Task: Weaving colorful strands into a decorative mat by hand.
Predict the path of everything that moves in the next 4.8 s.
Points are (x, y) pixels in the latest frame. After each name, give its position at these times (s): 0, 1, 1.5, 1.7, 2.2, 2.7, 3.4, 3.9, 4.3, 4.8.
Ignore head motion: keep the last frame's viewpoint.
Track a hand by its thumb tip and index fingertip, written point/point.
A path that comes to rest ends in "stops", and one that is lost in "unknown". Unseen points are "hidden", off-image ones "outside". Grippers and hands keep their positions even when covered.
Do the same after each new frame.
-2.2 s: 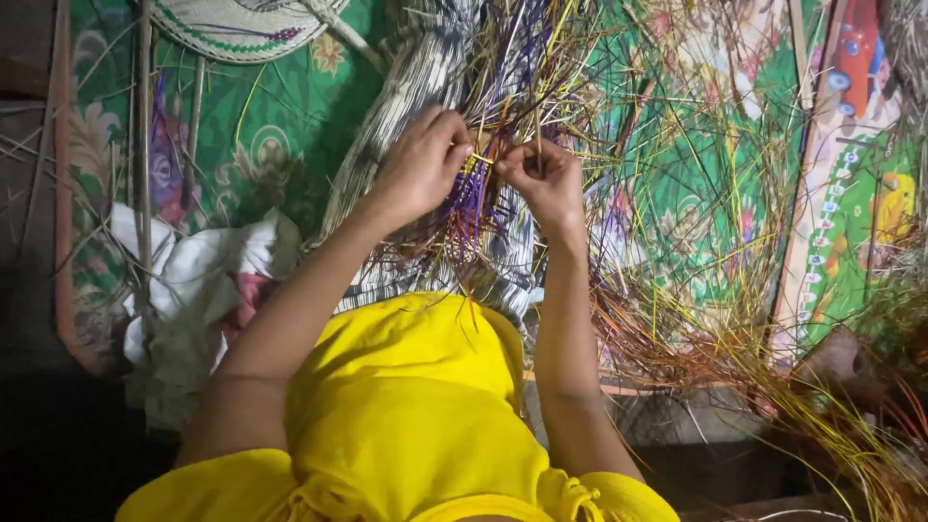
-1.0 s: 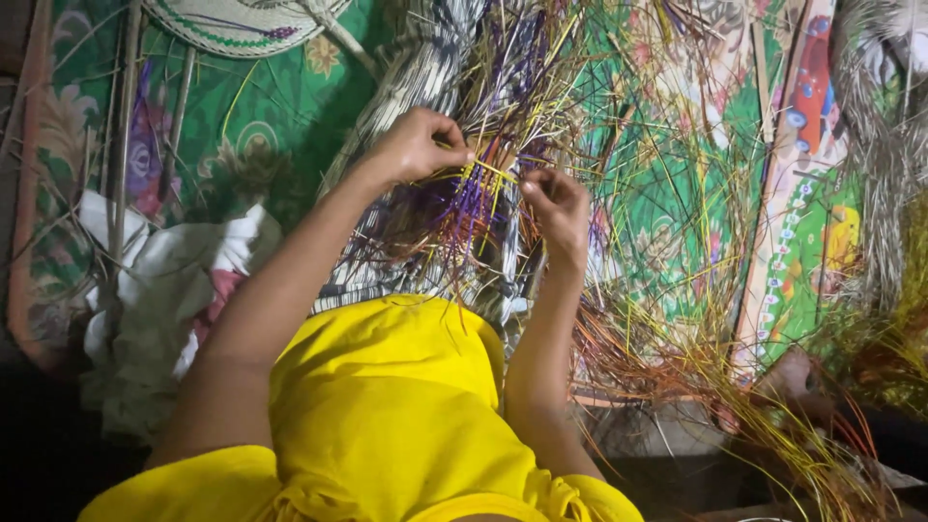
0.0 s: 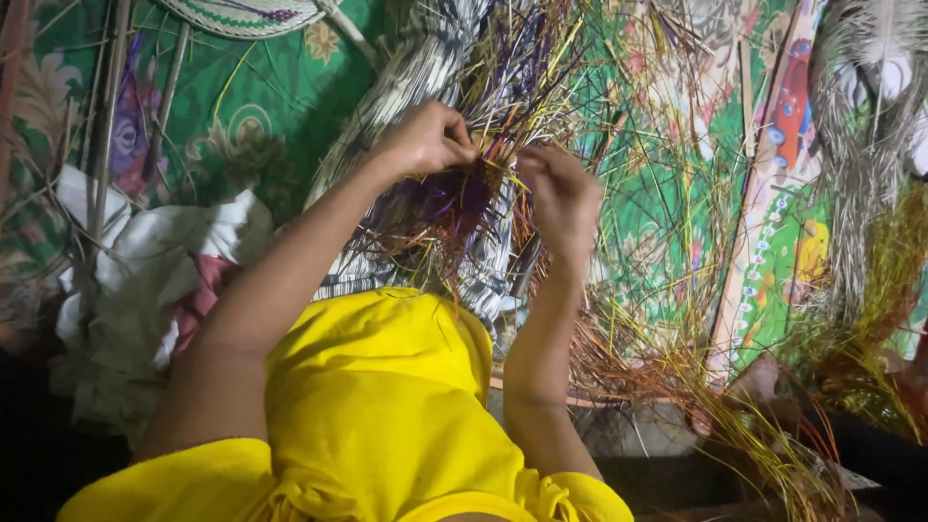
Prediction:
flat wooden weaving stick: hidden (494, 186) (603, 201) (638, 178) (642, 176) (618, 198) hidden hidden hidden hidden
left hand: (480, 160)/(469, 152) (469, 159)/(465, 160) (471, 157)/(460, 159) (477, 155)/(461, 162) (483, 162)/(464, 161) (470, 164)/(461, 157) (466, 137)/(465, 113) (472, 131)/(472, 107) (483, 135)/(481, 111) (476, 135)/(479, 113)
right hand: (521, 157)/(521, 153) (478, 181)/(483, 174) (575, 182)/(549, 177) (639, 162)/(592, 160) (587, 169)/(592, 160) (580, 186)/(582, 177) (578, 256)/(579, 247) (561, 265)/(561, 252) (548, 246)/(547, 245) (551, 250)/(552, 245)

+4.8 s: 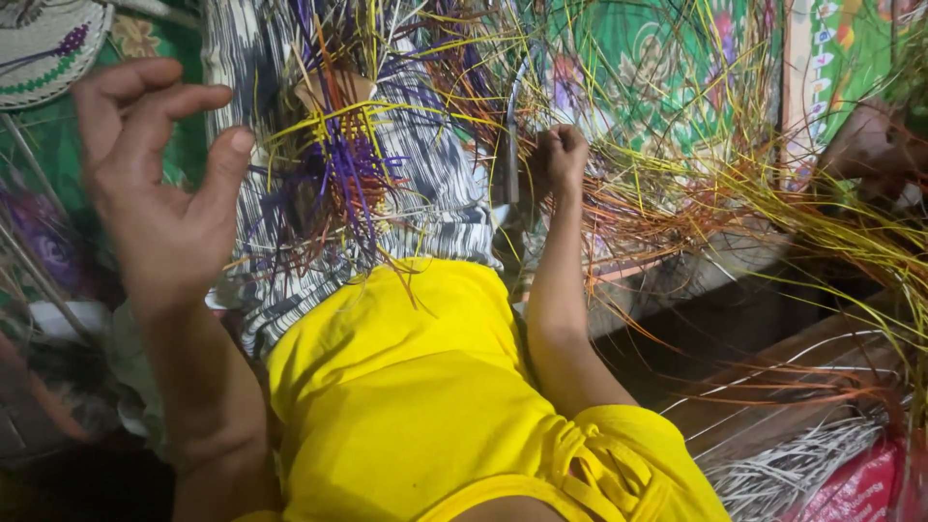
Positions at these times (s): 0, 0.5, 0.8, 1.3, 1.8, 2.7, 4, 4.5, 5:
purple, yellow and orange woven piece: (349, 157) (349, 157) (349, 157) (349, 157) (349, 157) (349, 157) (373, 154) stops
flat wooden weaving stick: hidden hidden hidden hidden hidden (697, 276) (514, 77) (440, 89) (448, 86)
long yellow strand: hidden hidden hidden hidden (630, 157) (238, 155) (355, 71) (352, 54) (352, 95)
left hand: (247, 128)/(227, 101) (257, 135)/(232, 107) (258, 138)/(232, 107) (265, 147)/(235, 112) (264, 150)/(249, 127) outside (311, 118)/(296, 94) (331, 117)/(330, 115) (348, 101)/(340, 110)
right hand: (549, 139)/(547, 134) (548, 143)/(556, 129) (552, 144)/(555, 134) (552, 146)/(554, 137) (597, 115)/(599, 109) (709, 181)/(697, 197) (426, 104)/(422, 96) (373, 110)/(366, 102) (379, 107)/(378, 100)

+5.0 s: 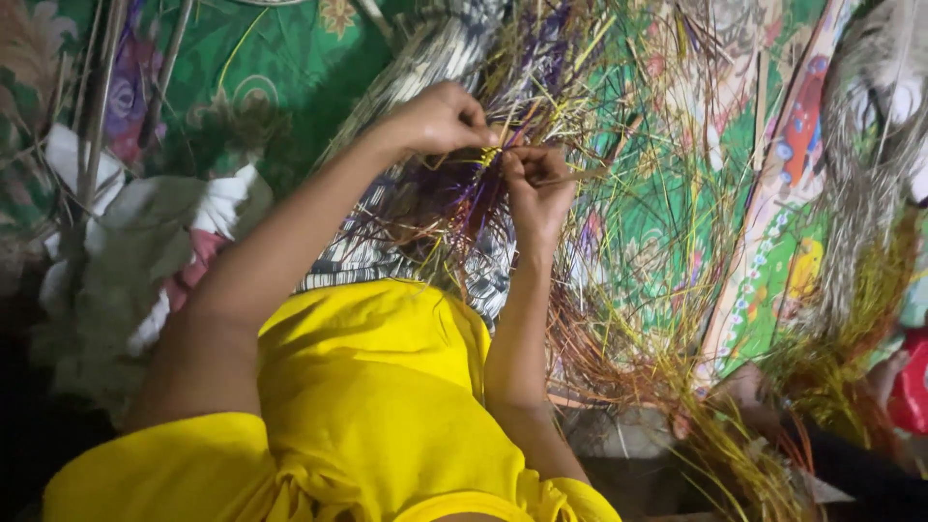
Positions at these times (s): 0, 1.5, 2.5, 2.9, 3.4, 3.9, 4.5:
purple, yellow and orange woven piece: (467, 188) (488, 199) (490, 190) (493, 186) (495, 184) (486, 184) (485, 180)
flat wooden weaving stick: (571, 178) (517, 208) (533, 227) (599, 195) hidden hidden hidden
long yellow strand: (496, 142) (522, 167) (526, 156) (532, 158) (532, 157) (519, 150) (523, 146)
left hand: (491, 144)/(478, 145) (512, 168)/(497, 161) (514, 148)/(505, 146) (514, 146)/(499, 145) (511, 143)/(503, 138) (511, 145)/(505, 137) (520, 142)/(498, 140)
right hand: (507, 161)/(515, 157) (528, 179)/(536, 169) (517, 175)/(521, 164) (580, 211)/(586, 184) (483, 293)/(481, 239) (525, 162)/(527, 155) (530, 166)/(538, 147)

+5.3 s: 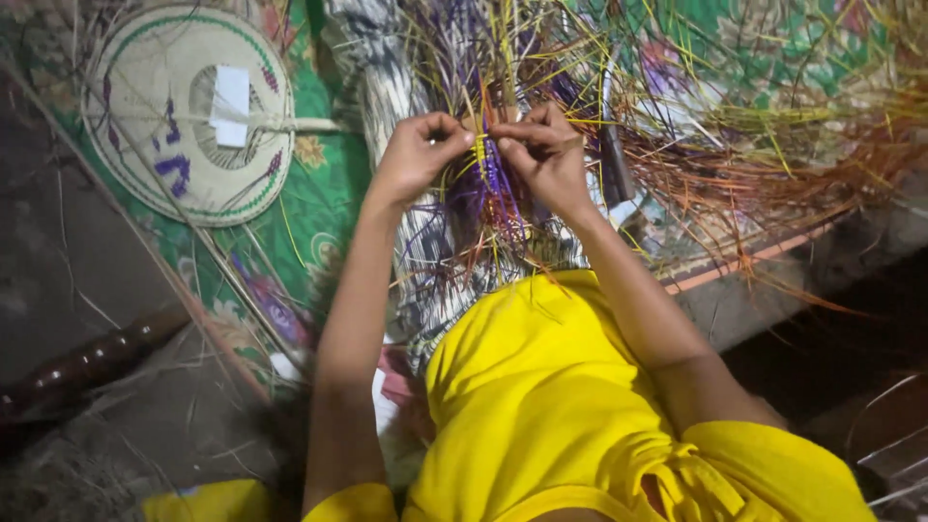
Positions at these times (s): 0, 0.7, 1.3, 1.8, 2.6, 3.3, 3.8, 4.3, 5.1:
flat wooden weaving stick: hidden hidden (626, 62) (530, 104) (553, 227) (477, 350) (499, 390) (549, 91) (496, 88)
long yellow strand: (483, 136) (490, 142) (495, 144) (490, 140) (507, 136) (520, 132) (511, 133) (503, 140) (478, 136)
right hand: (503, 145)/(498, 132) (538, 111)/(529, 96) (556, 94)/(535, 111) (516, 134)/(524, 131) (562, 216)/(542, 212) (507, 299)/(473, 288) (524, 355)/(512, 360) (539, 116)/(540, 101) (489, 127)/(486, 115)

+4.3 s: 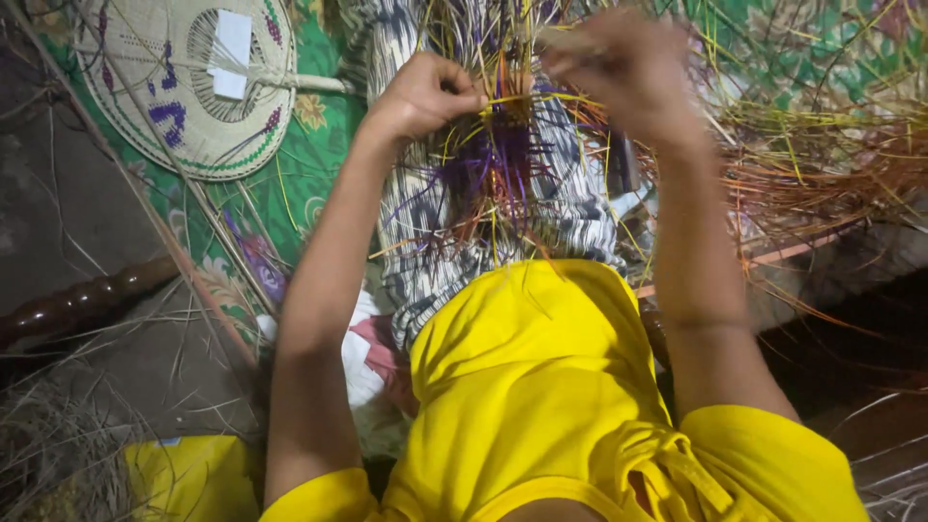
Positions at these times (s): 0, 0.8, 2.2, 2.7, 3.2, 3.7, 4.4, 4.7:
purple, yellow and orange woven piece: (502, 148) (491, 151) (489, 141) (499, 148) (490, 149) (489, 149) (487, 154) (483, 154)
flat wooden weaving stick: (566, 41) (504, 39) (486, 159) (499, 104) (513, 42) (489, 168) (477, 173) (476, 173)
long yellow strand: (515, 99) (487, 95) (519, 91) (508, 98) (490, 98) (489, 102) (484, 105) (481, 107)
right hand: (555, 71)/(555, 53) (497, 84)/(494, 71) (496, 130)/(491, 127) (556, 88)/(561, 78) (509, 83)/(509, 79) (510, 93)/(500, 99) (505, 111)/(492, 102) (505, 113)/(489, 103)

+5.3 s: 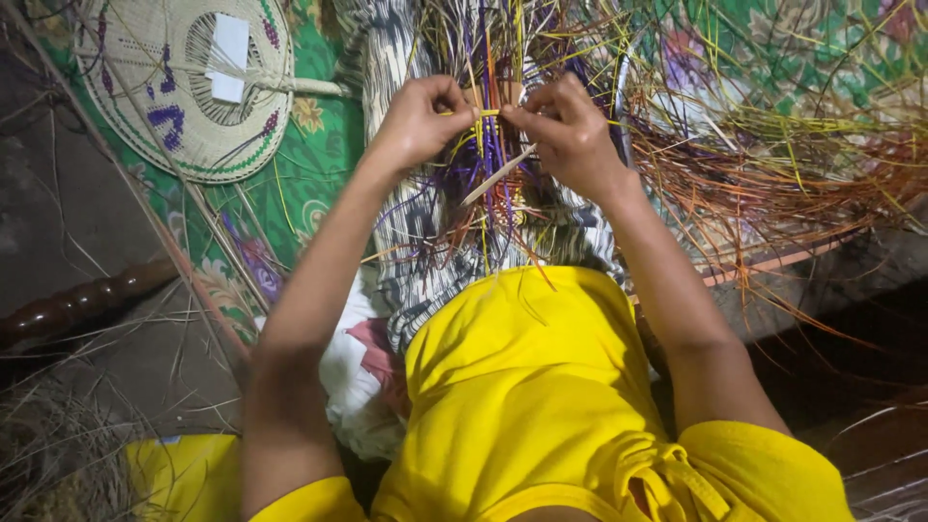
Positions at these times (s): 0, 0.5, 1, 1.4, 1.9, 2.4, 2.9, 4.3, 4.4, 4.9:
purple, yellow and orange woven piece: (489, 157) (492, 156) (493, 152) (487, 139) (497, 140) (501, 137) (493, 161) (497, 154) (498, 149) (484, 146)
flat wooden weaving stick: (499, 174) (515, 181) (511, 169) (508, 151) (519, 159) (428, 272) (540, 106) (455, 357) (522, 296) (490, 199)
long yellow strand: (489, 112) (498, 108) (498, 105) (488, 91) (510, 93) (514, 100) (496, 107) (509, 107) (509, 103) (501, 103)
left hand: (470, 120)/(461, 122) (475, 116)/(459, 118) (471, 108)/(454, 112) (464, 96)/(450, 101) (479, 107)/(466, 103) (481, 114)/(472, 111) (481, 109)/(466, 113) (471, 116)/(459, 120) (467, 114)/(459, 120) (457, 117)/(453, 107)
right hand: (530, 110)/(503, 114) (536, 104)/(515, 111) (525, 100)/(522, 88) (513, 89)/(508, 87) (558, 96)/(554, 92) (442, 217)/(450, 209) (509, 121)/(517, 116) (450, 313)/(396, 302) (481, 285)/(445, 224) (487, 173)/(480, 154)

